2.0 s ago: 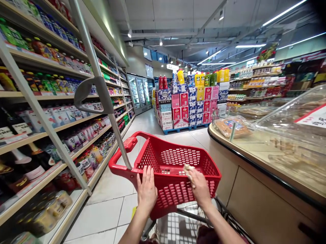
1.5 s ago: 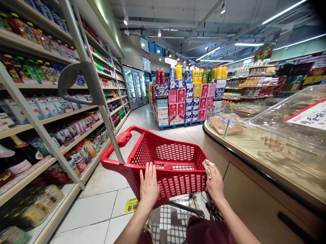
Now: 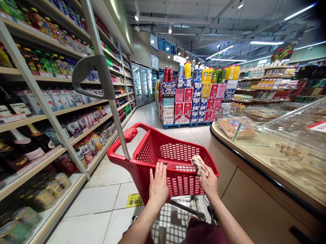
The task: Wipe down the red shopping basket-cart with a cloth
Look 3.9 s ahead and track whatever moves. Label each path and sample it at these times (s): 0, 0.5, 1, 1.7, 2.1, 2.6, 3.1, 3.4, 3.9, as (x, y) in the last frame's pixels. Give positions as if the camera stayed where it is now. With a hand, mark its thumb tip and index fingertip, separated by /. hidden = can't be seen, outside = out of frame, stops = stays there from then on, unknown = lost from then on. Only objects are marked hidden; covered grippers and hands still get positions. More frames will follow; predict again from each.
red shopping basket-cart: (167, 166) (167, 166) (167, 166) (167, 166) (167, 166) (167, 166) (167, 166) (172, 169) (175, 172)
small off-white cloth: (197, 163) (205, 172) (208, 172) (190, 166) (196, 165) (176, 166) (166, 163) (146, 164) (128, 132)
left hand: (165, 183)/(165, 166) (166, 184)/(166, 168) (165, 183)/(166, 167) (166, 183)/(165, 167) (166, 183)/(166, 167) (159, 183)/(160, 166) (174, 178)/(175, 165) (153, 169)/(158, 163) (129, 144)/(135, 135)
right hand: (205, 171)/(203, 164) (207, 179)/(204, 168) (208, 181)/(204, 169) (197, 179)/(191, 168) (200, 179)/(194, 168) (190, 180)/(181, 168) (169, 177)/(172, 163) (193, 176)/(195, 166) (178, 182)/(177, 174)

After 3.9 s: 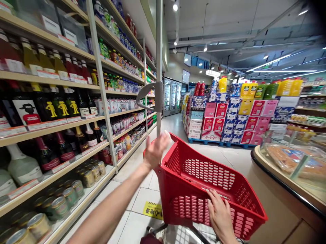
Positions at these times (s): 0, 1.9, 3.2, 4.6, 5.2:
red shopping basket-cart: (204, 188) (197, 180) stops
small off-white cloth: (166, 136) (170, 163) (225, 188) (215, 186) (244, 201)
left hand: (166, 147)/(172, 140) (174, 178)/(181, 174) (233, 202)/(238, 195) (200, 194)/(200, 178) (192, 192)/(190, 176)
right hand: (207, 201)/(206, 192) (221, 208)/(212, 205) (260, 218)/(256, 206) (229, 203)/(219, 189) (251, 213)/(245, 199)

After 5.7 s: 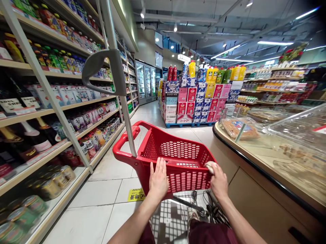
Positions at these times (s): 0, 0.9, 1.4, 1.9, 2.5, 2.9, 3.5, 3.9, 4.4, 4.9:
small off-white cloth: (210, 167) (196, 164) (215, 167) (192, 165) (179, 163) (159, 161) (144, 181) (166, 174) (185, 170) (197, 184)
left hand: (168, 176)/(165, 161) (166, 179)/(165, 163) (166, 179)/(166, 163) (166, 180)/(167, 164) (151, 179)/(151, 162) (133, 175)/(129, 158) (131, 188)/(132, 171) (147, 193)/(150, 176) (173, 192)/(176, 176) (187, 193)/(191, 178)
right hand: (208, 174)/(203, 163) (202, 172)/(199, 161) (215, 174)/(209, 164) (199, 174)/(192, 163) (183, 174)/(176, 162) (163, 171)/(156, 160) (149, 185)/(143, 180) (173, 186)/(165, 179) (192, 186)/(184, 177) (205, 190)/(196, 181)

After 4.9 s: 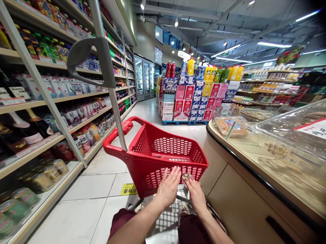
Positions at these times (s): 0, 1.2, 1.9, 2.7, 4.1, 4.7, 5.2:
small off-white cloth: (187, 178) (180, 160) (181, 159) (181, 158) (121, 109) (116, 138) (118, 153)
left hand: (176, 186)/(181, 172) (165, 175)/(167, 161) (165, 176)/(167, 162) (162, 176)/(164, 160) (110, 163)/(105, 147) (110, 166)/(104, 150) (112, 170)/(106, 154)
right hand: (194, 184)/(186, 175) (192, 173)/(184, 162) (192, 171)/(184, 160) (193, 171)/(184, 159) (125, 130)/(114, 120) (117, 151)/(108, 147) (122, 164)/(114, 158)

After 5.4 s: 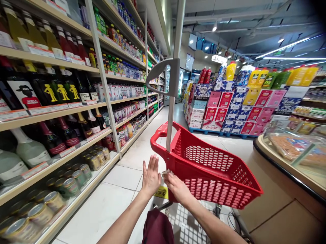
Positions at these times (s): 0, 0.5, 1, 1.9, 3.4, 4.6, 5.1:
red shopping basket-cart: (205, 169) (205, 169) (205, 169) (205, 169) (197, 155) (199, 165) (201, 176)
small off-white cloth: (166, 174) (178, 156) (198, 161) (257, 181) (179, 148) (213, 153) (211, 154)
left hand: (157, 171)/(157, 156) (167, 172)/(169, 157) (188, 174)/(191, 160) (209, 185)/(213, 170) (159, 158)/(158, 143) (184, 154)/(179, 145) (186, 170)/(187, 154)
right hand: (169, 180)/(162, 174) (180, 172)/(175, 164) (210, 175)/(202, 164) (251, 195)/(244, 178) (183, 163)/(177, 151) (220, 160)/(207, 156) (224, 169)/(211, 158)

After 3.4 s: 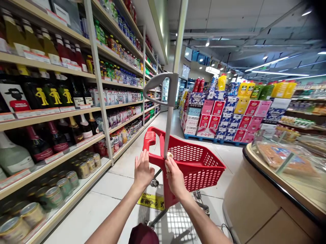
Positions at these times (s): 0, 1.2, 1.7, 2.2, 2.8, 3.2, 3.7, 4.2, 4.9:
red shopping basket-cart: (184, 165) (185, 175) (187, 187) (189, 206) (188, 214) (188, 214) (188, 214) (188, 214) (188, 208)
small off-white cloth: (169, 157) (200, 162) (198, 163) (186, 167) (169, 173) (159, 175) (181, 176) (241, 198) (226, 188)
left hand: (148, 167)/(149, 152) (173, 163)/(169, 154) (174, 180)/(175, 163) (170, 192)/(173, 171) (150, 193)/(153, 169) (144, 195)/(146, 169) (149, 196)/(153, 172) (166, 202)/(169, 178) (160, 190)/(163, 170)
right hand: (173, 172)/(167, 160) (206, 170)/(195, 165) (210, 179)/(198, 168) unknown

